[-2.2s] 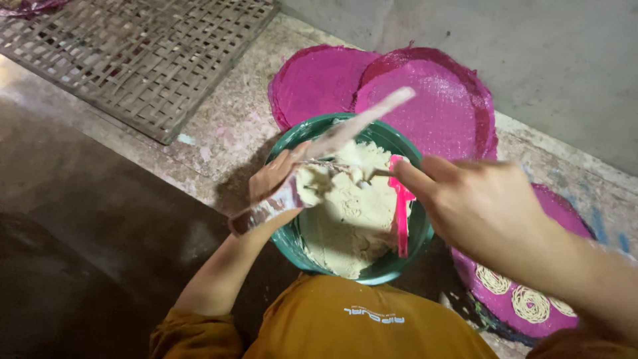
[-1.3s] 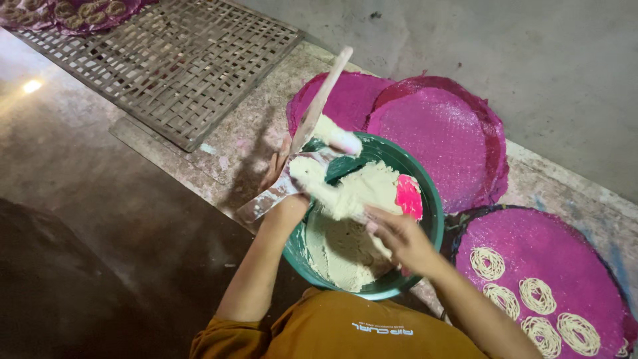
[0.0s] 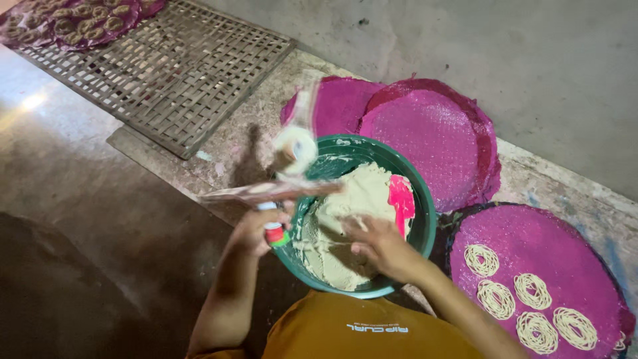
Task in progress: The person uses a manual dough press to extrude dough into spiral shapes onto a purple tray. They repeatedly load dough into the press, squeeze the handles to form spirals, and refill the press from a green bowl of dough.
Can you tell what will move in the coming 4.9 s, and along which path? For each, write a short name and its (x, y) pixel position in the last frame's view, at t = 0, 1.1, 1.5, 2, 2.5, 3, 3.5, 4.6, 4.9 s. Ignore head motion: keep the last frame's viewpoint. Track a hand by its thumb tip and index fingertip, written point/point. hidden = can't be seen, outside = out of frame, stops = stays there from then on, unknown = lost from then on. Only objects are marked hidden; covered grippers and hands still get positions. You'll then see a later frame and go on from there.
wooden dough press: (279, 179) (551, 319) outside outside (573, 337) (533, 301) (538, 296) (575, 275) (590, 285)
flat wooden dough stick: (334, 237) (343, 254) stops
black round tray with purple liner: (536, 284) (536, 284) (512, 283) (517, 297) (576, 309) stops
left hand: (284, 217)/(289, 201) (518, 320)/(523, 297) (462, 209)/(459, 201) (443, 296)/(434, 266) (505, 249)/(544, 237) (471, 231)/(481, 233) (471, 228)/(481, 230) (474, 293)/(496, 283) (480, 281)/(491, 271)
right hand: (353, 249)/(342, 225) outside/(534, 349) outside outside/(624, 356) outside (570, 331)/outside (573, 322)/outside (619, 317)/(576, 318) outside/(582, 322)

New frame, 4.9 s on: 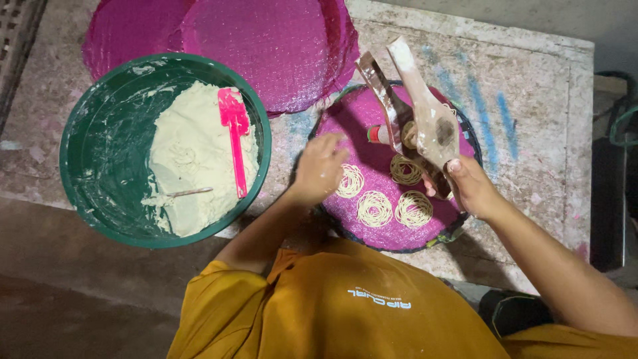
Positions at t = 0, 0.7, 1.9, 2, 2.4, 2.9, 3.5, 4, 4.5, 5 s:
wooden dough press: (421, 132) (410, 132) (356, 110) (364, 110) (369, 97) (402, 79) (403, 114) (398, 110) (416, 104) (448, 86)
left hand: (339, 165)/(347, 151) (320, 185)/(329, 173) (279, 66)/(296, 74) (287, 69)/(302, 76) (320, 74)/(347, 84) (323, 129)/(319, 111) (321, 54)/(341, 76) (318, 54)/(338, 73) (367, 68)/(387, 83) (372, 128)/(373, 105)
right hand: (457, 162)/(424, 170) (446, 157)/(416, 169) (387, 119)/(394, 145) (396, 116)/(407, 144) (400, 108)/(406, 132) (429, 101)/(427, 127) (432, 124)/(435, 148) (428, 122)/(431, 142) (448, 116)/(452, 139) (471, 112)/(468, 136)

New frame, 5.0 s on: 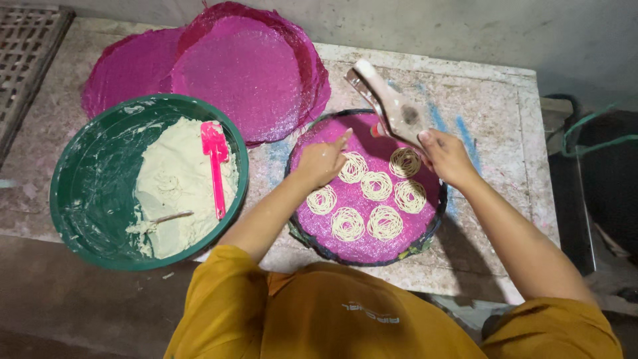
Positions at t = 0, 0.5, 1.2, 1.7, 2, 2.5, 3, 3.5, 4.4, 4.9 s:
wooden dough press: (401, 113) (334, 207) (113, 230) (58, 205) (69, 207) (73, 206) (131, 210) (141, 201) (85, 177) (110, 186)
flat wooden dough stick: (164, 219) (164, 219) (164, 219) (164, 219) (150, 205) (199, 217) (183, 184) (160, 195) (180, 159) (191, 110)
left hand: (341, 153)/(342, 133) (354, 226)/(372, 200) (118, 248)/(137, 239) (81, 207)/(69, 199) (92, 203)/(73, 193) (90, 201)/(75, 192) (153, 213)/(137, 176) (153, 206)/(151, 183) (108, 180)/(74, 158) (119, 220)/(120, 198)
right hand: (423, 133)/(425, 155) (381, 242)/(399, 201) (247, 217)/(257, 192) (170, 211)/(173, 191) (172, 207)/(170, 201) (203, 221)/(184, 220) (177, 188)/(172, 178) (170, 196)/(152, 185) (181, 185)/(167, 168) (185, 123)/(164, 104)

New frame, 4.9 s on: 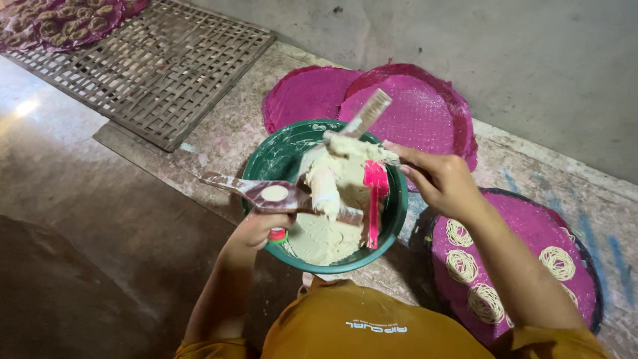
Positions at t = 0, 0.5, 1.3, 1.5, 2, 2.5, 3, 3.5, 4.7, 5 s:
wooden dough press: (294, 191) (294, 175) (314, 182) (315, 179) (309, 172) (281, 177) (376, 236) (463, 276) (636, 320) (636, 340)
flat wooden dough stick: (374, 152) (350, 165) (366, 161) (366, 163) (345, 152) (351, 190) (291, 225) stops
black round tray with purple liner: (513, 269) (513, 269) (513, 269) (513, 269) (513, 269) (513, 269) (513, 269) (513, 269) (502, 280) (518, 283)
left hand: (289, 222)/(296, 204) (305, 206)/(308, 183) (322, 191)/(293, 150) (326, 191)/(313, 156) (324, 195)/(302, 153) (290, 207)/(296, 193) (364, 258)/(367, 239) (461, 298)/(463, 281) (428, 259)/(425, 247) (449, 256)/(445, 247)
right hand: (406, 171)/(395, 150) (372, 187)/(364, 167) (393, 181)/(388, 171) (383, 179)/(382, 172) (385, 168)/(373, 155) (349, 188)/(347, 184) (442, 230)/(448, 169) (482, 320)/(504, 253) outside/(587, 332) outside/(581, 347)

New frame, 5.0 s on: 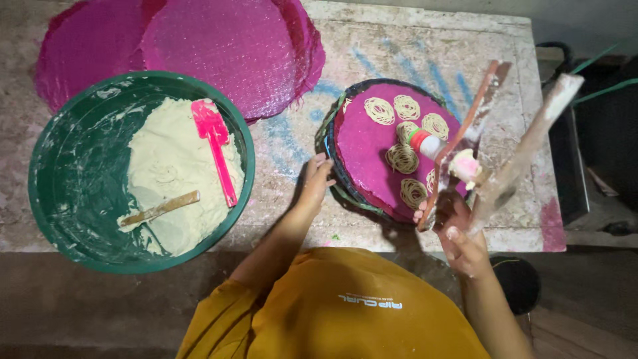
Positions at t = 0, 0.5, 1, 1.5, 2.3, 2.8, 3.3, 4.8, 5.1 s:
wooden dough press: (471, 168) (500, 185) (482, 178) (377, 204) (377, 158) (377, 153) (380, 142) (474, 157) (455, 154)
black round tray with purple liner: (399, 152) (381, 151) (383, 164) stops
left hand: (329, 160)/(326, 152) (311, 165)/(311, 150) (316, 172)/(315, 150) (287, 136)/(342, 103) (299, 110)/(311, 109) (298, 105)/(310, 101) (332, 170)/(340, 155) (353, 179)/(349, 177) (338, 169)/(336, 168)
right hand: (452, 231)/(438, 193) (473, 239)/(466, 201) (460, 234)/(450, 199) (431, 208)/(390, 231) (417, 173)/(419, 207) (411, 167)/(410, 182) (408, 161)/(400, 174) (526, 195)/(458, 165) (506, 187)/(442, 175)

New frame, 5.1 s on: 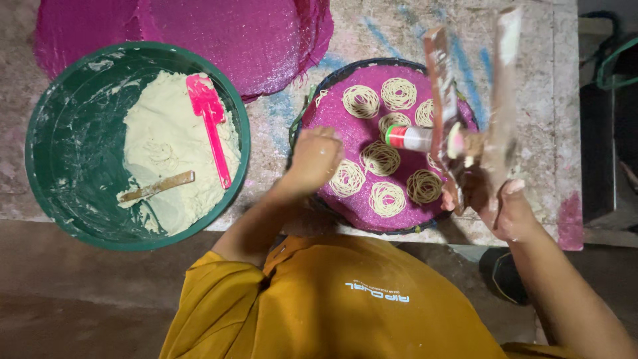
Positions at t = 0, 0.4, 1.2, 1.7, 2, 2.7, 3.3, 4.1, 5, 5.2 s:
wooden dough press: (469, 142) (392, 155) (361, 94) (367, 88) (382, 81) (333, 122) (540, 117) (537, 224) stops
black round tray with purple liner: (385, 146) (385, 146) (385, 146) (385, 146) (385, 146) (385, 146) (387, 148) (387, 150) (500, 82) (520, 64)
left hand: (342, 151)/(340, 150) (303, 85)/(359, 67) (283, 34)/(306, 48) (291, 30)/(320, 36) (347, 91)/(348, 81) (238, 67)/(274, 77) (297, 142)/(296, 128) (292, 104)/(287, 91) (295, 99)/(320, 99) (288, 100)/(313, 103)
right hand: (522, 183)/(453, 163) (448, 161)/(420, 179) (405, 115)/(408, 137) (411, 107)/(411, 129) (415, 103)/(411, 119) (387, 117)/(390, 150) (541, 159)/(513, 159) (450, 206)/(450, 198) (514, 162)/(536, 146) (536, 117)/(568, 105)

